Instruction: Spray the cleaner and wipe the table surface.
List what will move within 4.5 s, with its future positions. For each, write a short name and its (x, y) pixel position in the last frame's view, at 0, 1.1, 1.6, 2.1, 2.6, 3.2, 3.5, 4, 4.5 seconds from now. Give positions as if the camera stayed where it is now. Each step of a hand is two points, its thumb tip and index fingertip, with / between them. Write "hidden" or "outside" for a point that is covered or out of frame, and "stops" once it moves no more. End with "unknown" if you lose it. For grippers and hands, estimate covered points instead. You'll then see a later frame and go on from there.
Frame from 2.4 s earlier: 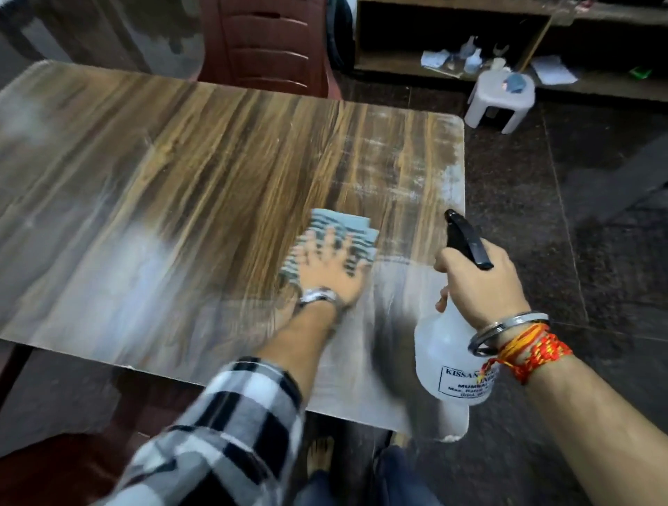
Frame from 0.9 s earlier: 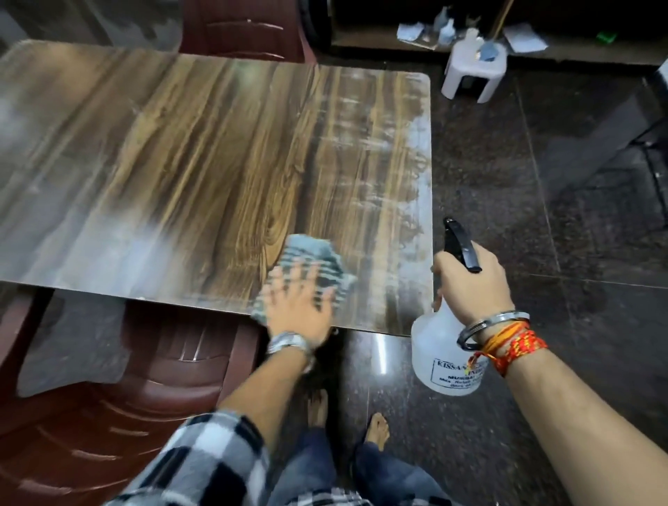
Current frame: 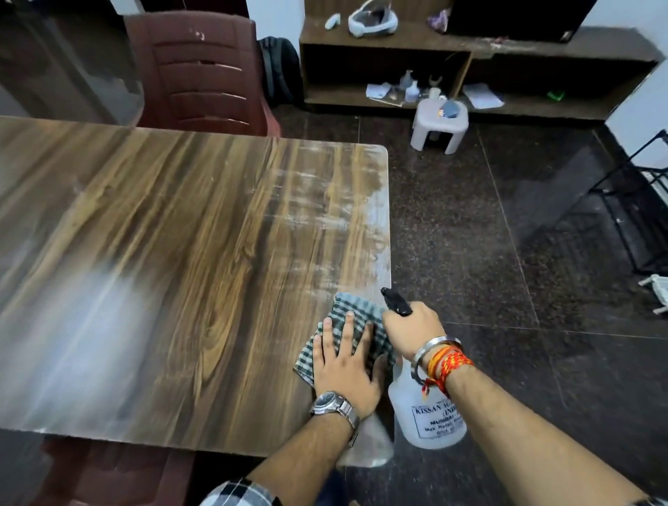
green checked cloth: (344, 336) (338, 151) (310, 166) (200, 203) (319, 252) (359, 375) (225, 393) (283, 304) (221, 197)
white spray bottle with black nozzle: (423, 388) (416, 239) (416, 226) (409, 247) (410, 291) (456, 414) (461, 450) (421, 329) (353, 204)
left hand: (382, 358)/(368, 329) (360, 150)/(347, 139) (333, 169)/(319, 157) (224, 200)/(202, 194) (337, 267)/(327, 246) (393, 408)/(386, 372) (254, 400)/(230, 374) (315, 304)/(293, 281) (247, 191)/(225, 184)
right hand: (391, 313)/(401, 327) (400, 196)/(406, 204) (399, 179)/(404, 188) (391, 192)/(395, 201) (389, 227)/(391, 238) (425, 329)/(431, 338) (422, 358)/(431, 369) (382, 263)/(384, 273) (325, 159)/(327, 169)

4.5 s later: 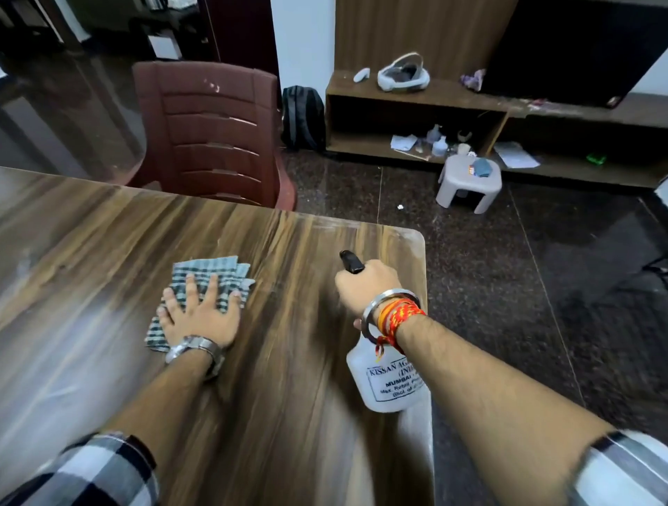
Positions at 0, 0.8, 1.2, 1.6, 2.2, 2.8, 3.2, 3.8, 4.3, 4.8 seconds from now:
green checked cloth: (200, 298) (407, 245) (244, 249) (345, 289) outside outside outside hidden hidden outside
white spray bottle with black nozzle: (383, 353) (507, 367) (512, 381) (550, 437) outside outside outside outside hidden outside
left hand: (237, 293)/(211, 277) (441, 257)/(435, 235) (271, 248)/(252, 235) (371, 303)/(358, 278) outside/(173, 498) outside outside unknown
right hand: (345, 278)/(347, 290) (484, 275)/(488, 287) (496, 288)/(503, 302) (530, 342)/(532, 356) (443, 483)/(451, 496) outside outside unknown

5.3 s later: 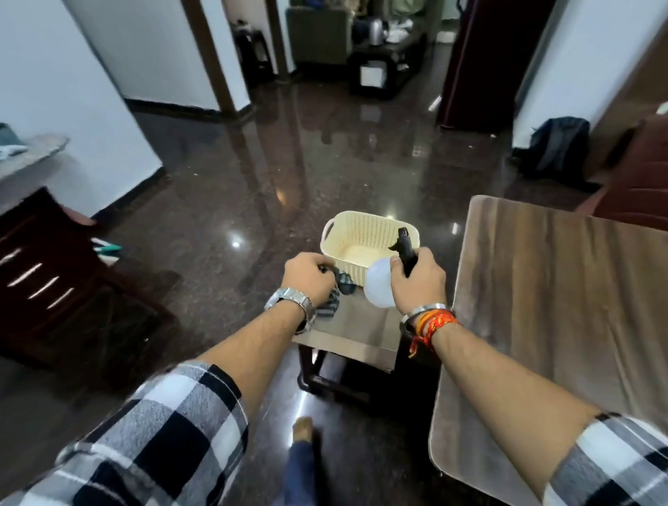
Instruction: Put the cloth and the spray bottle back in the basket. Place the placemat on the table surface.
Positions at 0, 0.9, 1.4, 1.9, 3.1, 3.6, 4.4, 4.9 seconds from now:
green checked cloth: (334, 290) (368, 264) stops
white spray bottle with black nozzle: (388, 275) (395, 265) stops
brown woven placemat: (353, 327) (353, 327) (353, 327) (350, 314) outside outside outside outside
left hand: (323, 273)/(336, 266) (360, 233)/(363, 233) (309, 279)/(307, 281) (327, 276)/(317, 285) outside outside outside outside
right hand: (400, 256)/(406, 263) (391, 238)/(397, 244) (397, 291)/(403, 290) (393, 293)/(406, 302) outside outside outside outside

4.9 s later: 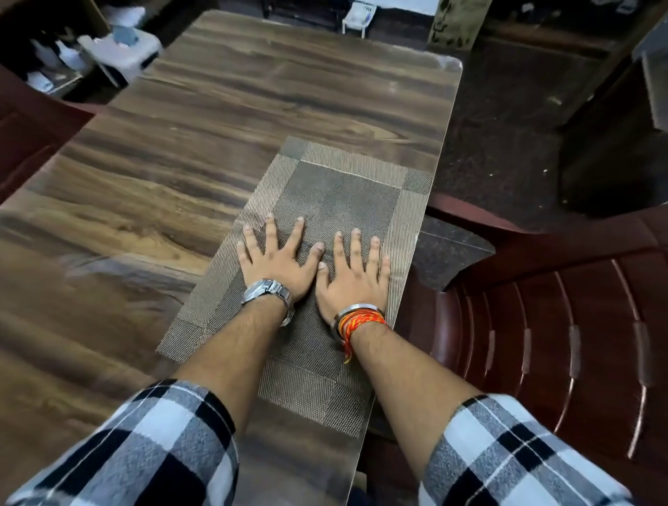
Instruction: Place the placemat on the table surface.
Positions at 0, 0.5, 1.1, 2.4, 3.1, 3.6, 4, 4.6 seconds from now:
brown woven placemat: (310, 271) (321, 268) (350, 234) stops
brown woven placemat: hidden hidden outside outside hidden outside outside (51, 246)
left hand: (320, 246)/(298, 217) (316, 255)/(294, 221) outside outside unknown
right hand: (324, 263)/(341, 230) (329, 265)/(348, 231) outside outside outside outside (40, 357)/(53, 306) (71, 275)/(106, 224)

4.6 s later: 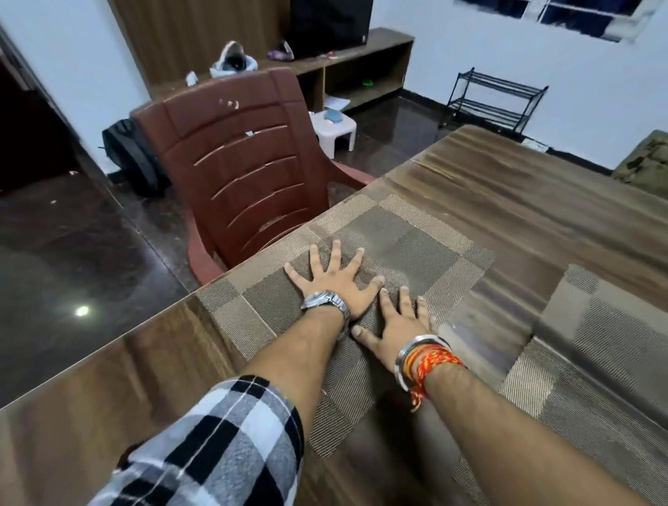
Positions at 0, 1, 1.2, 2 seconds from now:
brown woven placemat: (350, 290) (361, 270) (364, 270) (370, 275)
left hand: (383, 276)/(361, 246) (397, 255)/(373, 230) (398, 256)/(374, 231) (399, 270)/(375, 240)
right hand: (351, 324)/(385, 284) (368, 304)/(397, 263) (370, 305)/(399, 263) (412, 340)/(422, 312)

